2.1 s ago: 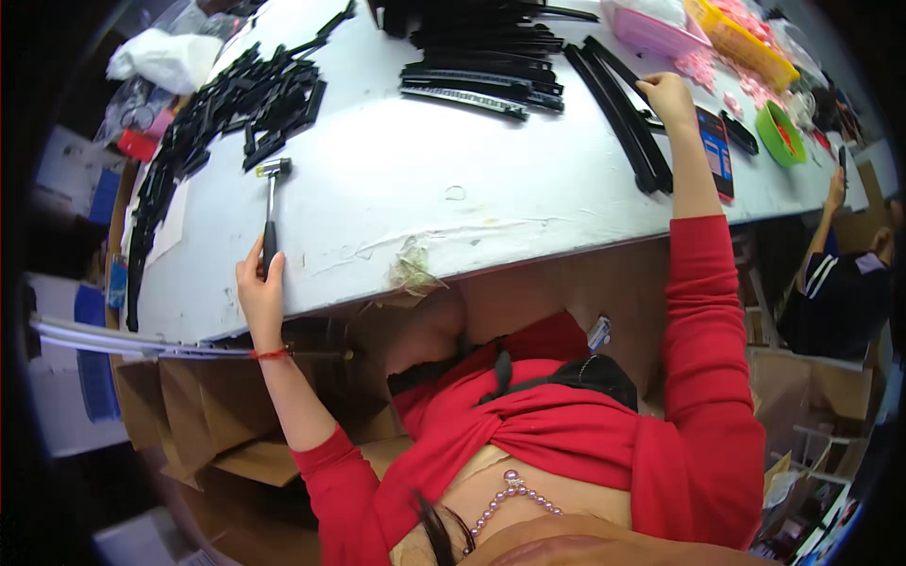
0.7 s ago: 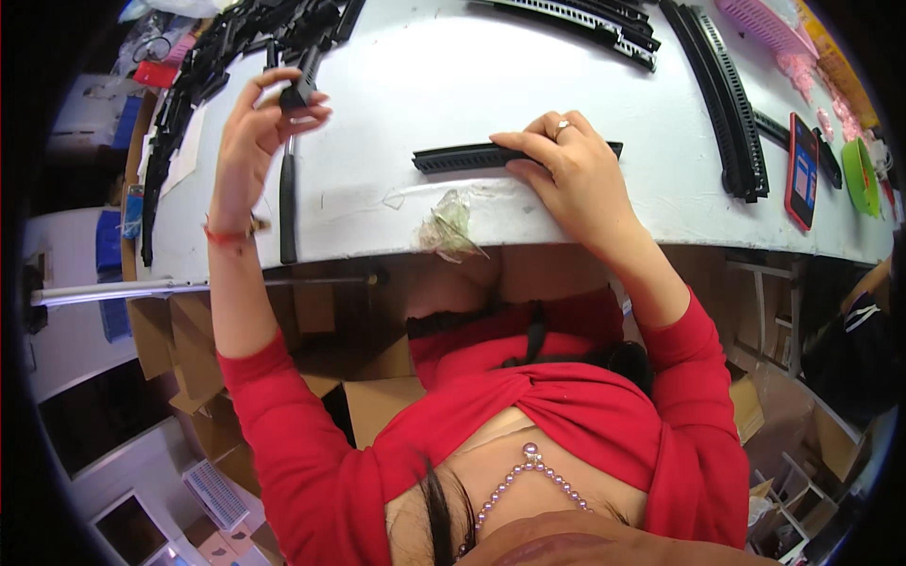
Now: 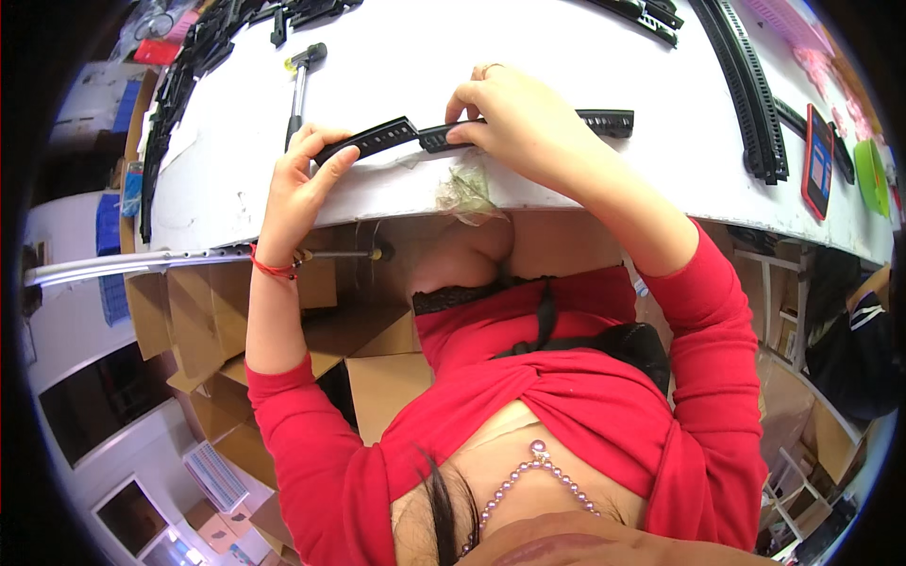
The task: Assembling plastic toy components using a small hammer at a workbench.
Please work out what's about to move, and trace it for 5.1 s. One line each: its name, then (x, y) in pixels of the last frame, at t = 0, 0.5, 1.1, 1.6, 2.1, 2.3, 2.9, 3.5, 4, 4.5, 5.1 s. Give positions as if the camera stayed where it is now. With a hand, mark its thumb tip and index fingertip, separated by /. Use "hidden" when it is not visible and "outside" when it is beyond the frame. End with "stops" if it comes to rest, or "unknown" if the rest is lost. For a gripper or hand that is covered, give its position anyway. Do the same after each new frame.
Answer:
small hammer with yellow tip: (297, 108) (297, 108) (297, 108) (345, 203) (262, 131) (272, 124) (281, 124) stops
long black slotted plastic rail: (524, 127) (532, 134) (526, 130) (527, 134) (577, 114) outside (757, 76) stops
short black plastic rail piece: (368, 141) (376, 147) (377, 151) (377, 156) (415, 97) outside hidden hidden hidden hidden hidden
long black slotted plastic rail: outside outside outside outside outside outside outside (587, 9) (562, 115) stops
short black plastic rail piece: hidden hidden hidden hidden hidden hidden outside (406, 45) (401, 126) (408, 113) (403, 113)
left hand: (353, 155)/(352, 143) (364, 159)/(367, 144) (306, 143)/(278, 127) (316, 251)/(306, 196) (273, 181)/(258, 142) (283, 154)/(268, 131) outside (405, 52)/(395, 38) (400, 139)/(404, 114) (407, 125)/(422, 99) (318, 133)/(280, 108)
right hand: (455, 135)/(462, 118) (467, 143)/(465, 124) (433, 149)/(436, 127) (430, 149)/(436, 125) (481, 96)/(484, 74) outside outside (536, 3)/outside (511, 114)/(508, 97) (498, 114)/(500, 95) (453, 120)/(461, 94)

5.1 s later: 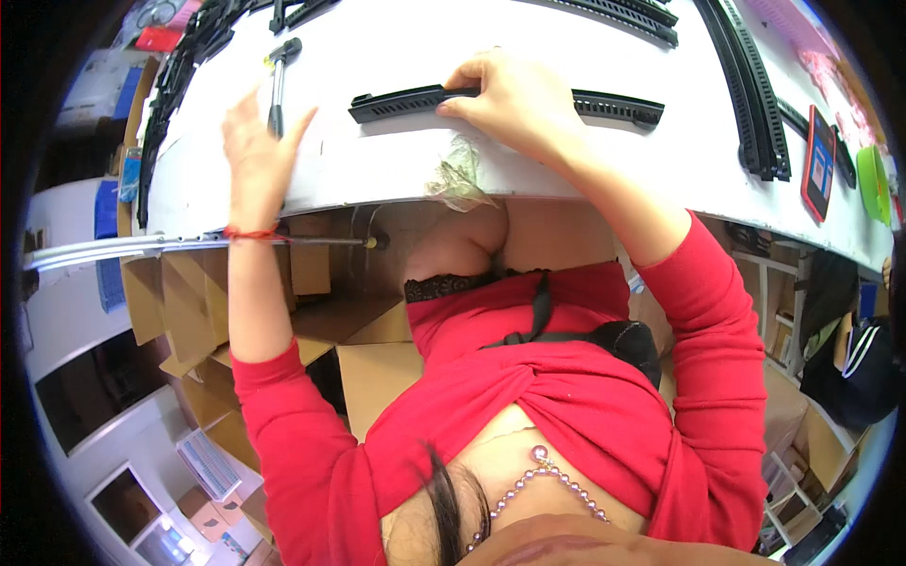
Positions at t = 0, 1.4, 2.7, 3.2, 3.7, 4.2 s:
long black slotted plastic rail: (552, 100) (730, 54) (723, 64) stops
short black plastic rail piece: (396, 103) outside outside stops
left hand: (310, 122)/(274, 97) (281, 136)/(266, 116) (242, 153)/(246, 138) stops
right hand: (443, 110)/(453, 84) (744, 18)/(752, 18) (850, 170)/(834, 148) (857, 169)/(831, 139) (861, 182)/(836, 149) (839, 194)/(826, 171)

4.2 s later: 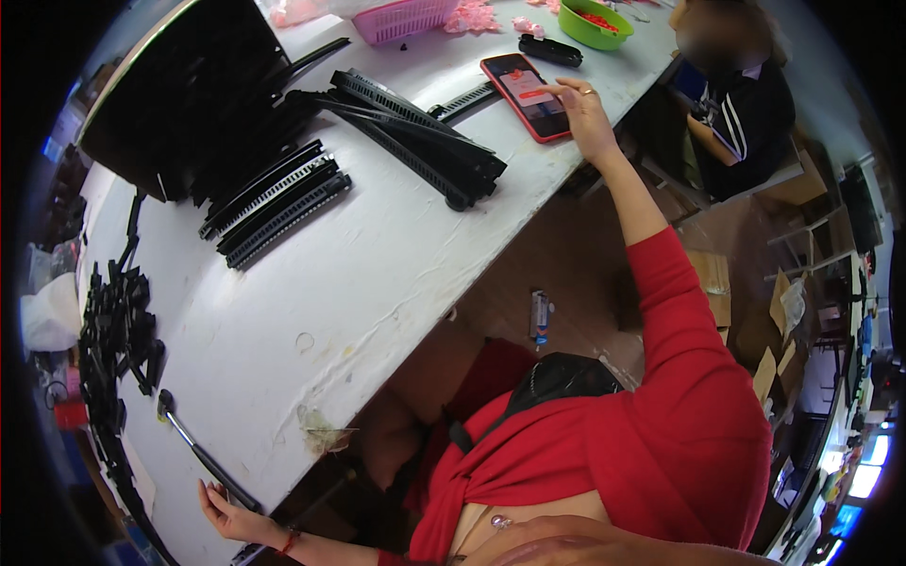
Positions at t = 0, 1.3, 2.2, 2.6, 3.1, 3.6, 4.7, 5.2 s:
small hammer with yellow tip: (200, 451) (200, 451) (200, 451) (200, 451) (200, 451) (200, 451) (201, 464) (246, 506)
long black slotted plastic rail: (290, 222) (321, 329) (331, 348) stops
short black plastic rail piece: hidden (150, 375) (254, 441) (257, 436) (276, 457) (254, 436) (259, 447) (263, 441)
left hand: (206, 493)/(199, 481) (162, 363)/(149, 349) (260, 438)/(248, 421) (270, 438)/(260, 423) (282, 448)/(276, 432) (261, 424)/(255, 403) (218, 467)/(204, 469) (270, 534)/(235, 512)
right hand: (569, 87)/(547, 85) (316, 348)/(306, 335) (319, 365)/(304, 359) (317, 368)/(308, 356) (312, 367)/(308, 353) (313, 368)/(308, 350) (286, 406)/(279, 380) (287, 405)/(278, 378)

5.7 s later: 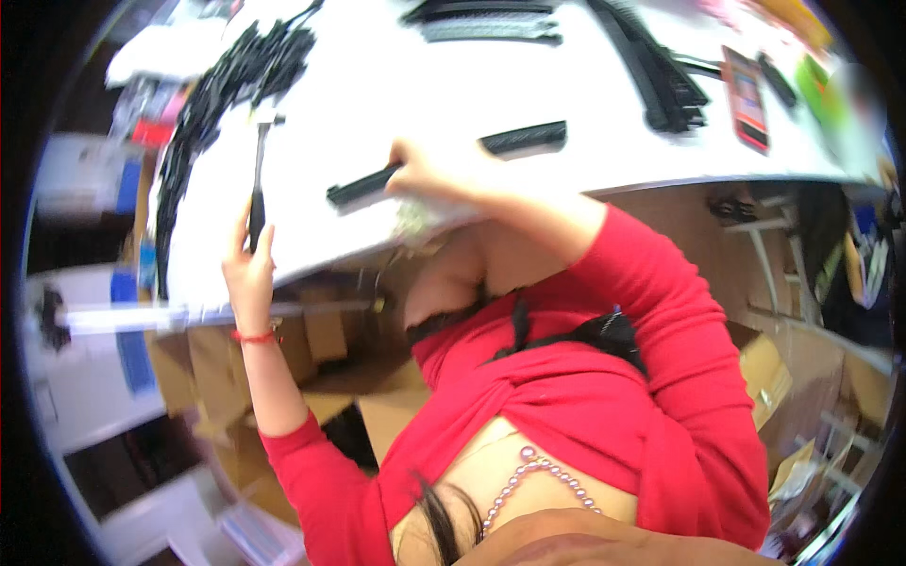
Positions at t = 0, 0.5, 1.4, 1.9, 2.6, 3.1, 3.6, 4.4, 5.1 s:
long black slotted plastic rail: (478, 149) (675, 11) (665, 38) (665, 38) hidden hidden hidden hidden hidden
short black plastic rail piece: (362, 187) outside outside outside hidden hidden hidden hidden hidden
long black slotted plastic rail: (491, 30) (491, 30) (483, 94) (466, 128) (462, 134) stops
short black plastic rail piece: hidden (251, 112) (255, 108) (308, 131) (356, 186) (352, 186) (343, 183) (349, 192) (352, 182)
left hand: (271, 229)/(252, 201) (284, 211)/(268, 192) (265, 115)/(253, 109) (305, 156)/(296, 120) (368, 194)/(359, 177) (362, 191)/(360, 172) (338, 181)/(344, 165) (353, 197)/(349, 181) (357, 187)/(361, 169)
right hand: (394, 183)/(399, 159) outside (473, 109)/(471, 88) (447, 150)/(438, 131) (437, 153)/(433, 135) (435, 154)/(431, 136) (436, 153)/(431, 133) (437, 153)/(430, 134) (397, 170)/(397, 151)

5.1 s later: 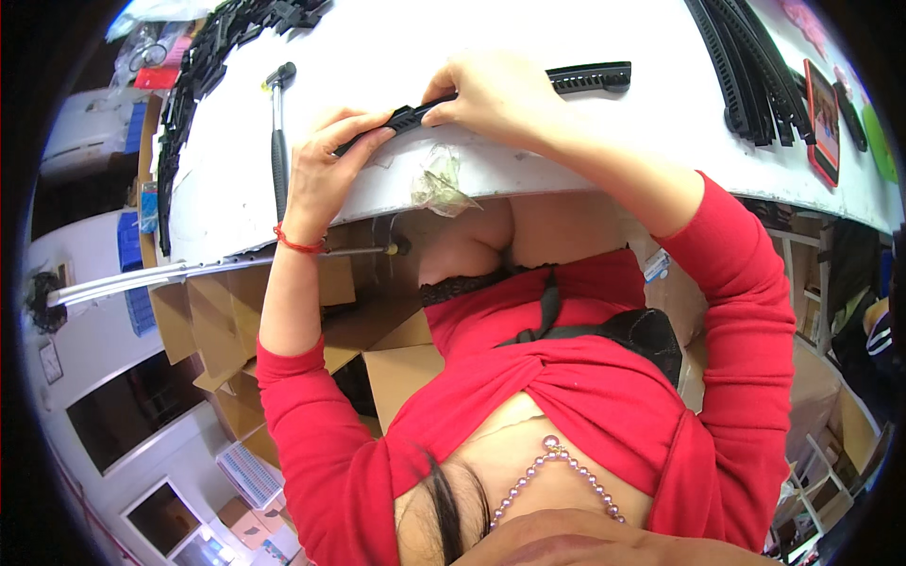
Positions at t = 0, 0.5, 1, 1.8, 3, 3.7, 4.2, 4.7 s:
small hammer with yellow tip: (279, 137) (277, 150) (318, 195) (263, 135) hidden (268, 135) stops
long black slotted plastic rail: (518, 88) (511, 91) (521, 93) outside hidden hidden hidden hidden
short black plastic rail piece: (375, 130) (371, 133) (380, 126) outside hidden hidden hidden hidden
long black slotted plastic rail: outside outside outside outside (486, 78) (502, 68) (531, 68) (524, 92)
short black plastic rail piece: hidden hidden hidden hidden hidden hidden (385, 119) (374, 142)
bunch of short black plastic pieces: hidden hidden hidden (295, 2) outside outside (330, 20) (330, 20)
left hand: (382, 135)/(387, 113) (287, 189)/(272, 181) (307, 281)/(281, 237) (279, 178)/(258, 157) outside outside (389, 127)/(399, 96) (383, 147)/(376, 116)
right hand: (432, 119)/(434, 96) (417, 127)/(418, 104) (424, 123)/(425, 100) outside (481, 109)/(482, 80) (493, 100)/(490, 73) (498, 91)/(491, 72) (474, 114)/(470, 95)

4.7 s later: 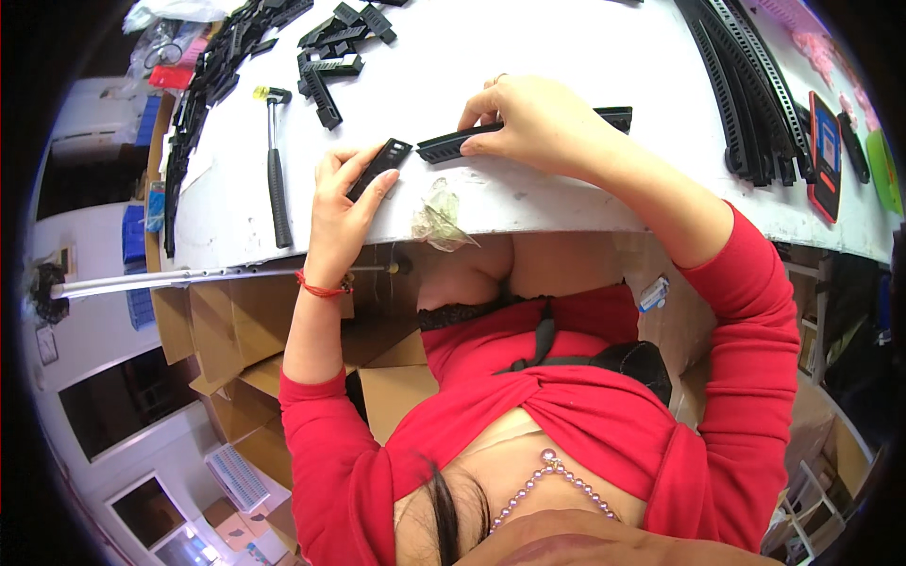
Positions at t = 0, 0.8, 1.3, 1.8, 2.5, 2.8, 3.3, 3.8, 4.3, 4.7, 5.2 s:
small hammer with yellow tip: (275, 158) (275, 158) (275, 158) (275, 158) (352, 235) (286, 228) (350, 233) (257, 173) (262, 179) stops
long black slotted plastic rail: (524, 132) (520, 132) (520, 132) (519, 130) (512, 133) (517, 131) (519, 128) outside hidden hidden hidden
short black plastic rail piece: (378, 170) (371, 165) (382, 161) (378, 165) (372, 169) (374, 168) (378, 165) outside hidden hidden hidden
long black slotted plastic rail: outside outside outside outside outside outside outside outside outside (563, 9) (510, 125)
short black plastic rail piece: (323, 102) (323, 102) (323, 102) (323, 102) (323, 102) (323, 102) (323, 102) (323, 102) (321, 98) (324, 116) (365, 164)
left hand: (387, 175)/(382, 144) (383, 171)/(388, 150) (388, 170)/(408, 142) (297, 182)/(266, 160) (348, 316)/(332, 271) (302, 296)/(278, 255) (331, 291)/(317, 248) (269, 210)/(253, 198) (335, 99)/(313, 91) (344, 95)/(320, 99) (391, 155)/(379, 128)
right hand: (475, 148)/(473, 128) (461, 153)/(461, 133) (447, 155)/(452, 137) (422, 164)/(429, 140) (422, 159)/(428, 136) (423, 159)/(427, 135) (430, 155)/(431, 128) outside outside (536, 9)/outside (486, 134)/(478, 117)

